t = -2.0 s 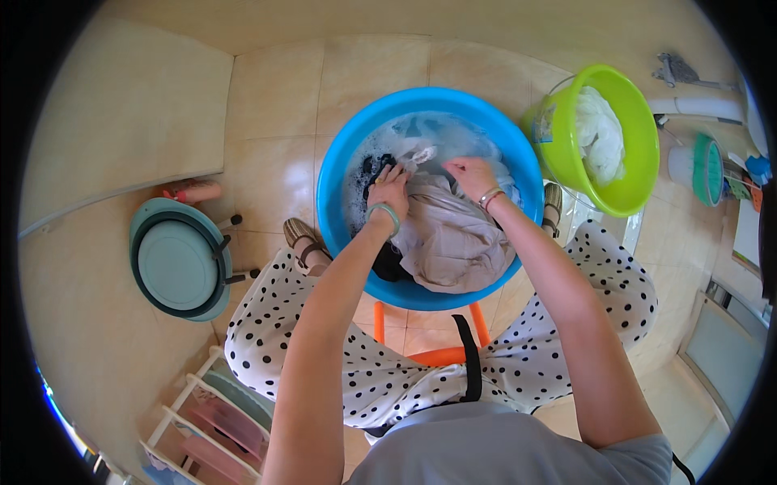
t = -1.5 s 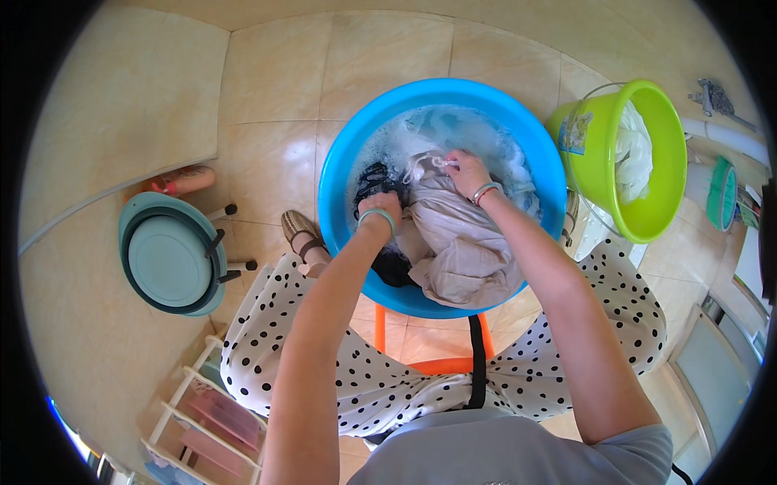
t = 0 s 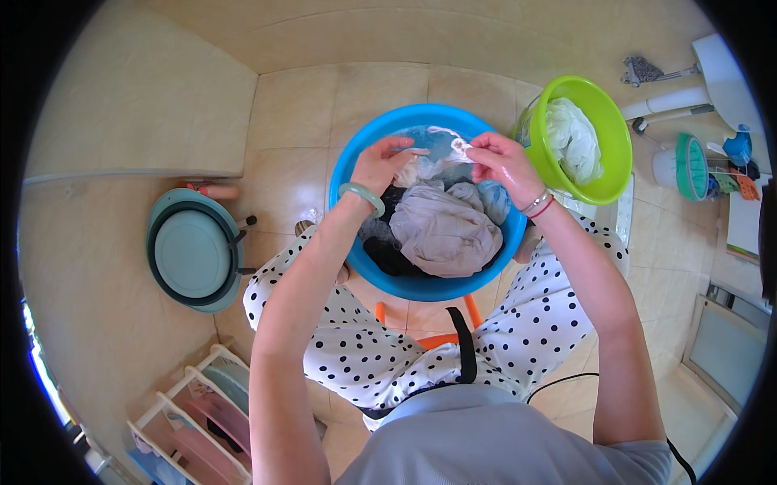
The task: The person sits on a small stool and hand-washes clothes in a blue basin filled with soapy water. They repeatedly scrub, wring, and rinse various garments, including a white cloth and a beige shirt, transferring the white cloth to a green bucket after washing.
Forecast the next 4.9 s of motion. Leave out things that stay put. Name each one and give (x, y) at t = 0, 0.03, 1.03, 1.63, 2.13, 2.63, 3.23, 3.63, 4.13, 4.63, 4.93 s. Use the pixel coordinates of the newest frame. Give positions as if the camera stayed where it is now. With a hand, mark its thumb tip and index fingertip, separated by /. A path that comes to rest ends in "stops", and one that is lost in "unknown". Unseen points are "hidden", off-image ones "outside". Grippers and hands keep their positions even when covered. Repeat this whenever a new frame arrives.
small white garment: (435, 158) (435, 160) (446, 167) (435, 178) (429, 163) (427, 164) (451, 178) (424, 151) (403, 165) (436, 186) (440, 178)
left hand: (411, 156)/(412, 145) (412, 160)/(413, 147) (438, 164)/(426, 145) (414, 130)/(431, 160) (406, 152)/(419, 158) (421, 158)/(432, 165) (430, 146)/(450, 165) (434, 126)/(435, 140) (384, 131)/(399, 150) (426, 164)/(437, 173) (411, 164)/(422, 173)
right hand: (469, 149)/(470, 152) (474, 151)/(474, 153) (458, 155)/(447, 147) (414, 185)/(423, 174) (406, 178)/(417, 176) (415, 168)/(425, 175) (447, 134)/(447, 147) (455, 153)/(440, 125) (399, 202)/(410, 197) (434, 156)/(438, 166) (409, 178)/(412, 176)

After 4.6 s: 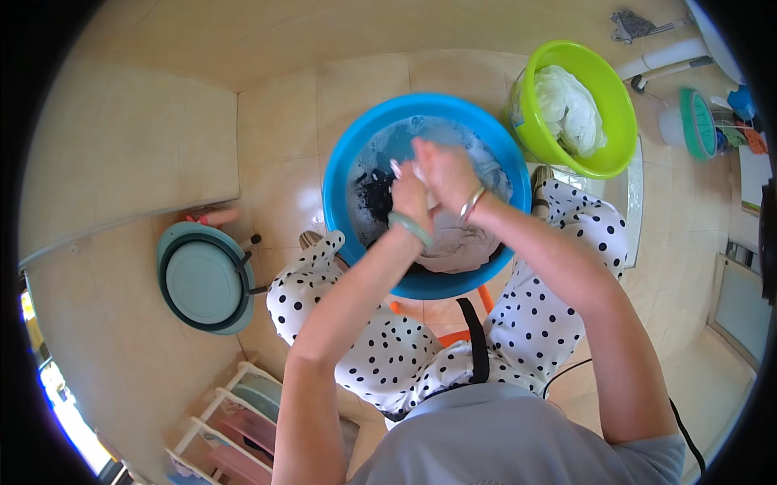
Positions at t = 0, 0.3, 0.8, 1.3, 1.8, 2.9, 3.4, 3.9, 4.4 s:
small white garment: (422, 184) (424, 176) (430, 177) (397, 149) (419, 175) (430, 197) (442, 199) (439, 193) (406, 185)
left hand: (410, 160)/(424, 168) (393, 164)/(406, 172) (418, 187)/(415, 159) (361, 151)/(375, 147) (403, 146)/(423, 158) (409, 157)/(423, 161) (419, 164)/(433, 173) (411, 156)/(427, 162) (412, 166)/(420, 154)
right hand: (414, 153)/(422, 162) (389, 183)/(393, 179) (432, 162)/(421, 166) (435, 147)/(440, 129) (389, 205)/(396, 198) (407, 163)/(420, 170) (418, 146)/(431, 152) (428, 136)/(437, 148) (431, 185)/(426, 174)

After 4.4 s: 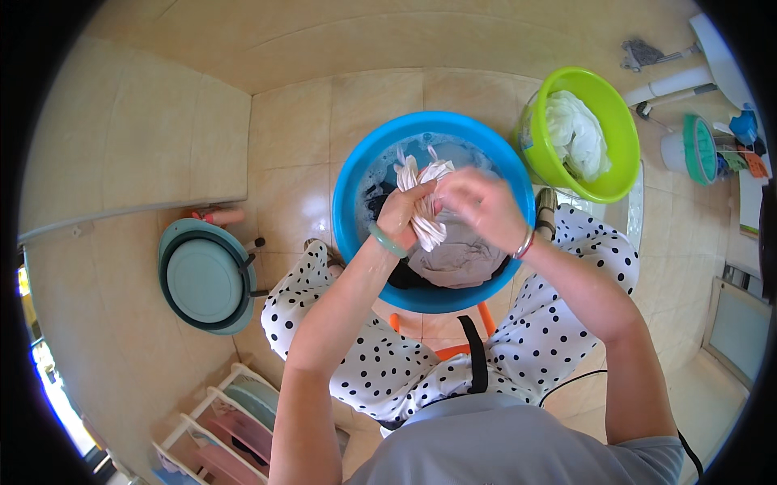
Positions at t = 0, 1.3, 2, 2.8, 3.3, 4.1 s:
small white garment: (422, 198) (448, 176) (437, 224) (441, 184) (423, 197) (429, 186)
left hand: (431, 181)/(438, 170) (410, 150)/(417, 160) (423, 163)/(438, 172) (438, 163)/(436, 169) (407, 151)/(424, 163) (393, 152)/(435, 157)
right hand: (449, 199)/(444, 189) (468, 162)/(463, 166) (424, 176)/(429, 177) (459, 167)/(452, 156) (430, 184)/(433, 174) (445, 140)/(437, 149)

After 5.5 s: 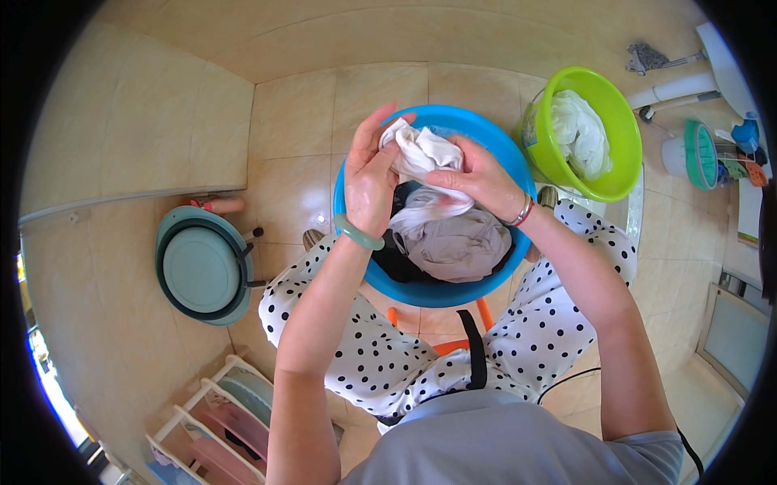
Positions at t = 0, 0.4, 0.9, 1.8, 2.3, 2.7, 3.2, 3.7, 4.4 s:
small white garment: (424, 164) (433, 181) (446, 198) (434, 241) (421, 182) (446, 233) (437, 178) (458, 204) (422, 180)
left hand: (396, 140)/(393, 107) (386, 131)/(411, 146) (425, 158)/(443, 156) (410, 158)/(419, 173) (398, 142)/(412, 151) (426, 162)/(441, 171) (391, 144)/(413, 152) (441, 169)/(456, 171) (366, 134)/(377, 147)
right hand: (430, 176)/(426, 156) (439, 169)/(436, 159) (430, 141)/(439, 154) (409, 176)/(415, 178) (429, 163)/(431, 162) (422, 171)/(430, 170) (462, 128)/(455, 157) (442, 154)/(450, 160) (461, 203)/(465, 185)

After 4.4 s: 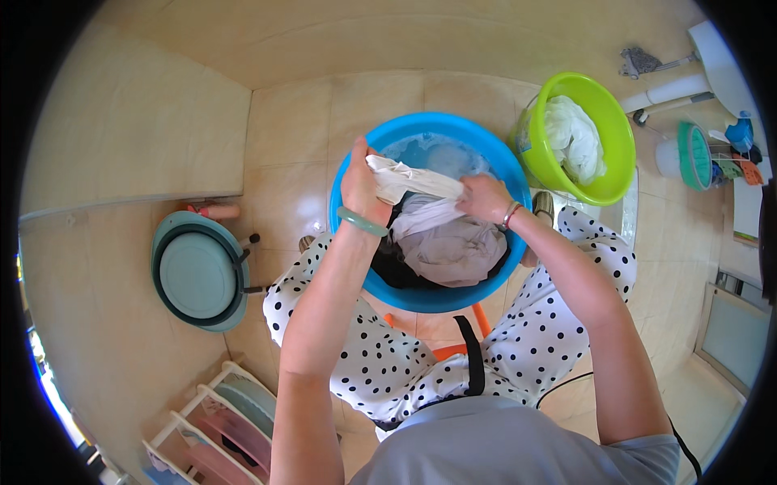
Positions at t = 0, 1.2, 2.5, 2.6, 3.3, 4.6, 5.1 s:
left hand: (359, 141)/(371, 154) (405, 192)/(402, 184) (391, 180)/(393, 176) (394, 179)/(396, 175) (401, 176)/(412, 174) (396, 179)/(408, 177) (400, 173)/(414, 171)
right hand: (455, 210)/(458, 191) (423, 183)/(423, 180) (428, 190)/(427, 183) (425, 186)/(426, 179) (415, 163)/(422, 168) (415, 163)/(421, 165) (400, 187)/(406, 185)

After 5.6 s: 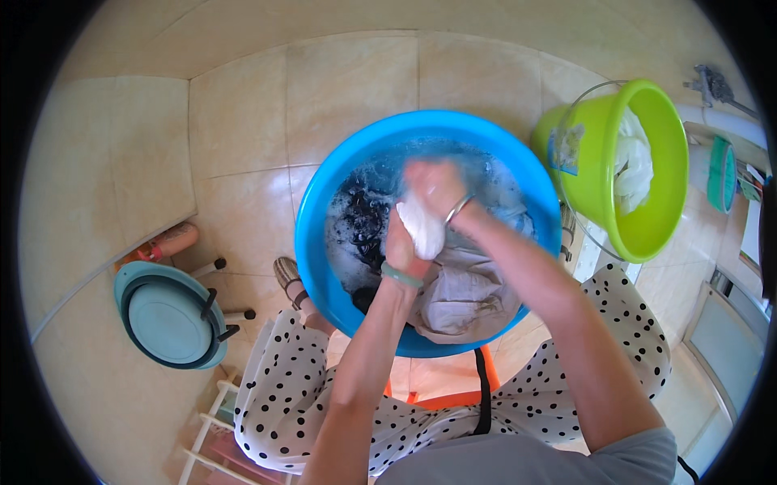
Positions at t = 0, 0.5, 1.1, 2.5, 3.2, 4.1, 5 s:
small white garment: (420, 226) (406, 196) (405, 247) (425, 288) (437, 286) (407, 316) (464, 300)
left hand: (392, 200)/(411, 193) (413, 205)/(398, 182) (392, 208)/(413, 197) (384, 235)/(417, 249) (437, 242)/(451, 248) (394, 252)/(410, 264) (439, 279)/(476, 261)
right hand: (407, 176)/(416, 182) (414, 183)/(417, 178) (399, 210)/(414, 217) (411, 315)/(415, 296) (436, 268)/(447, 260) (385, 348)/(397, 334) (540, 260)/(521, 227)

